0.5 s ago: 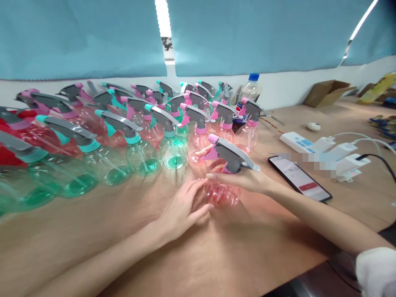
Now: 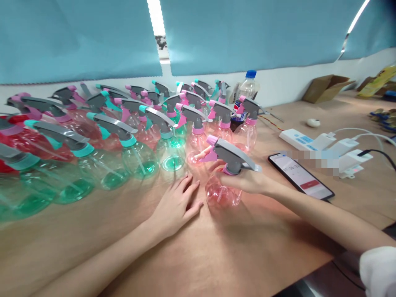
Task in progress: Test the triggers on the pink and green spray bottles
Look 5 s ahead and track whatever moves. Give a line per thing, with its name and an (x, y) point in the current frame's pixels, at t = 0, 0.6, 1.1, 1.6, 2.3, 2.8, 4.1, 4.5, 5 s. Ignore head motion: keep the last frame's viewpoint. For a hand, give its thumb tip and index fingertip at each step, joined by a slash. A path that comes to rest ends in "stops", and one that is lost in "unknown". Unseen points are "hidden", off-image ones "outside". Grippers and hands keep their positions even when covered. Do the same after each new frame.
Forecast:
right hand: (219, 176)/(206, 169) (217, 175)/(226, 177) (220, 175)/(203, 163) (218, 176)/(200, 163) (219, 176)/(209, 167) (221, 177)/(209, 161) (221, 176)/(201, 160) (220, 176)/(205, 169) (220, 176)/(201, 159)

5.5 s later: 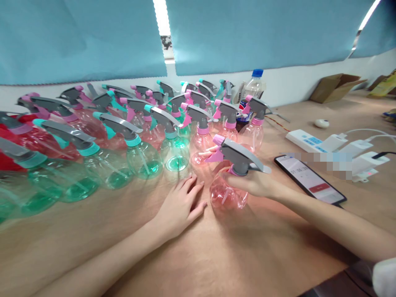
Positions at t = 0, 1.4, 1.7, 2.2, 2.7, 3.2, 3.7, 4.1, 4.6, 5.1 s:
right hand: (226, 177)/(207, 158) (229, 177)/(219, 172) (225, 175)/(224, 169) (230, 176)/(223, 169) (224, 174)/(207, 155) (221, 173)/(207, 148) (221, 172)/(208, 155) unknown

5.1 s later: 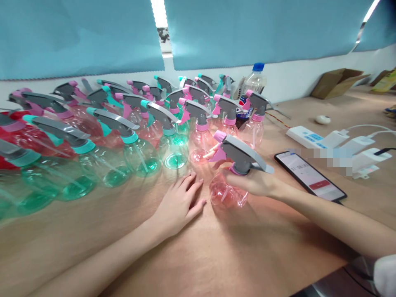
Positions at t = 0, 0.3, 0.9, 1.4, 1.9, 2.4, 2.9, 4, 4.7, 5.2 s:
right hand: (224, 170)/(214, 162) (220, 169)/(212, 164) (225, 171)/(206, 149) (224, 170)/(211, 159) (224, 171)/(217, 167) (223, 171)/(220, 169) (225, 174)/(229, 176) (225, 171)/(218, 171) (211, 172)/(209, 161) (221, 206)/(231, 171)

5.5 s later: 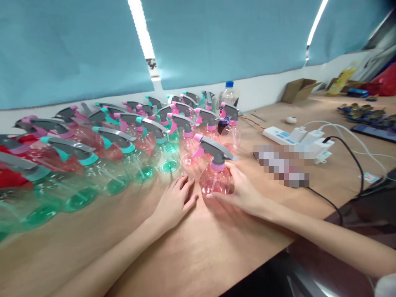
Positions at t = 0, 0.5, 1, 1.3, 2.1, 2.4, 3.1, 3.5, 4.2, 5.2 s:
pink spray bottle with grey trigger head: (217, 175) (257, 159) (258, 123) (251, 130) stops
left hand: (196, 195)/(194, 182) (227, 191)/(225, 178) (245, 175)/(243, 165) (245, 175)/(243, 166) (246, 176)/(244, 166) (245, 177)/(243, 166) (206, 195)/(207, 181) (134, 249)/(141, 225) outside outside
right hand: (211, 195)/(217, 165) (255, 176)/(258, 153) (253, 131)/(258, 117) (246, 138)/(251, 125) (244, 137)/(247, 126) (245, 138)/(249, 123) (213, 202)/(208, 178) (142, 238)/(140, 209) outside outside

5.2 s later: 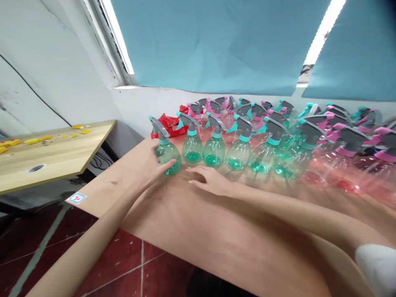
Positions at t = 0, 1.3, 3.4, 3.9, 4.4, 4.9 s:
green spray bottle with grey trigger head: (167, 153) (357, 193) hidden (360, 181) (355, 181) (356, 182)
left hand: (179, 163)/(172, 150) (356, 177)/(358, 167) unknown
right hand: (191, 183)/(186, 171) (310, 224)/(322, 172) (315, 204)/(300, 186) stops

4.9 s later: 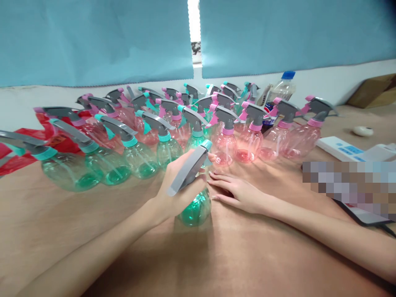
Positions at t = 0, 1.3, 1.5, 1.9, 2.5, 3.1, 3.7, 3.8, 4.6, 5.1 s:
left hand: (205, 179)/(209, 166) (201, 178)/(210, 175) (201, 178)/(207, 178) (203, 178)/(204, 175) (206, 181)/(217, 161) (210, 181)/(217, 161) (209, 181)/(212, 154) (209, 181)/(212, 153) (206, 183)/(211, 161) (205, 183)/(209, 166)

